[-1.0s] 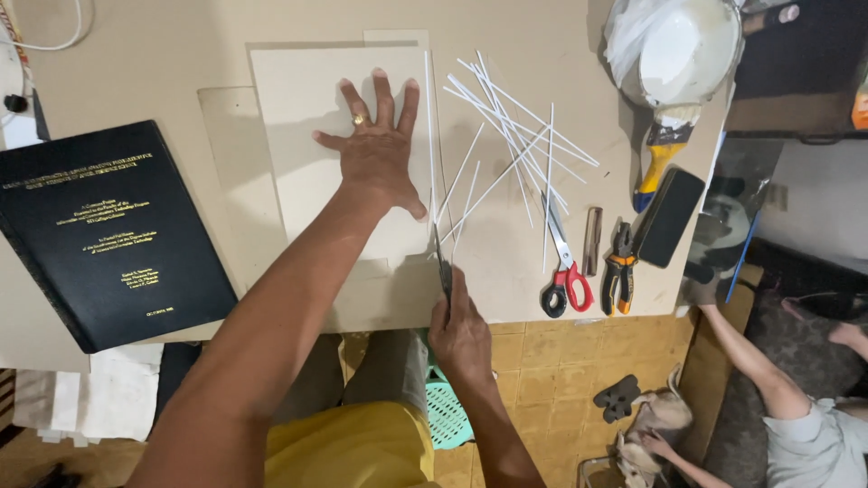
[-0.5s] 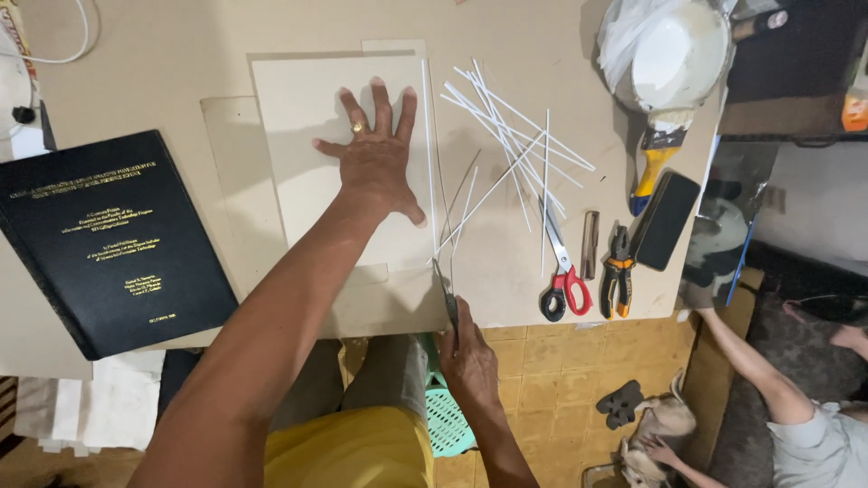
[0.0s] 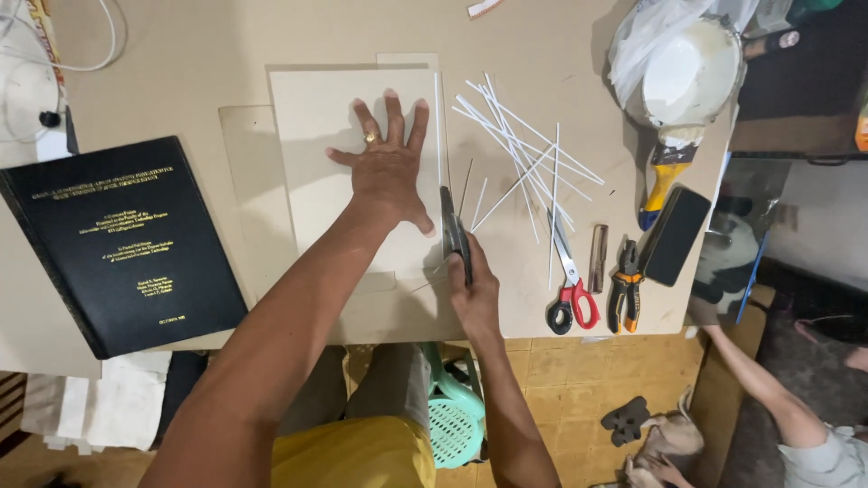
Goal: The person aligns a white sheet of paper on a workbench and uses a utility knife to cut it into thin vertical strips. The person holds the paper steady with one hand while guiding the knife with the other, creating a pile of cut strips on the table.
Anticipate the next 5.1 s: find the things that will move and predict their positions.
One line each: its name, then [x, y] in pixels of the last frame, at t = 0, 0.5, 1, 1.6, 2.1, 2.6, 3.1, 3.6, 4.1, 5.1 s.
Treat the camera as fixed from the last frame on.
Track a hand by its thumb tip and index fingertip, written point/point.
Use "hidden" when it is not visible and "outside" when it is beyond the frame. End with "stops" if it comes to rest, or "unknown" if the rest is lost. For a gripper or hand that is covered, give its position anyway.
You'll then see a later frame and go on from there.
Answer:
dark utility knife: [454, 233] [483, 238] [558, 264] [457, 135] [449, 127] [449, 120] [449, 147] [451, 204] [450, 286] [452, 141]
thin white paper strip: [439, 160] [487, 159] hidden hidden hidden hidden hidden hidden hidden hidden
thin white paper strip: [507, 195] [516, 186] [545, 180] stops
left hand: [427, 239]/[423, 104] [422, 237]/[422, 108] [421, 238]/[421, 108] [419, 232]/[423, 105] [415, 230]/[422, 107] [409, 229]/[425, 108] [412, 232]/[423, 108] [416, 227]/[422, 107] [426, 238]/[424, 104] [413, 236]/[423, 106]
right hand: [457, 256]/[459, 232] [484, 256]/[496, 236] [533, 293]/[540, 276] [449, 159]/[462, 129] [443, 151]/[456, 121] [445, 148]/[459, 120] [445, 174]/[459, 146] [448, 231]/[461, 203] [446, 312]/[458, 283] [440, 169]/[455, 133]

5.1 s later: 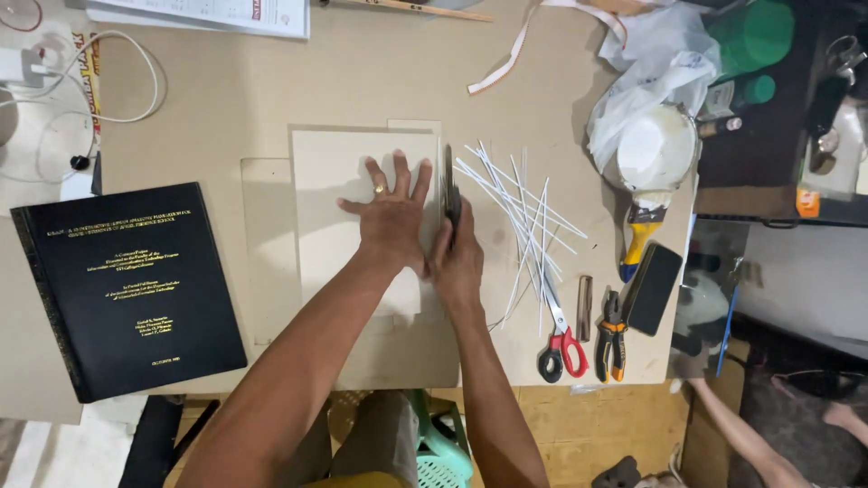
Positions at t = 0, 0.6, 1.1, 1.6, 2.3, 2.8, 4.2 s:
dark utility knife: [452, 198] [445, 186] [447, 179] [446, 184] [448, 204] [447, 250] [466, 282]
left hand: [412, 283]/[425, 167] [413, 280]/[424, 168] [414, 276]/[425, 167] [408, 276]/[428, 165] [400, 270]/[428, 165] [409, 273]/[428, 166] [423, 283]/[425, 161]
right hand: [441, 223]/[454, 191] [436, 206]/[451, 178] [444, 200]/[455, 178] [440, 205]/[454, 181] [441, 224]/[454, 200] [444, 275]/[455, 250] [457, 303]/[466, 276]

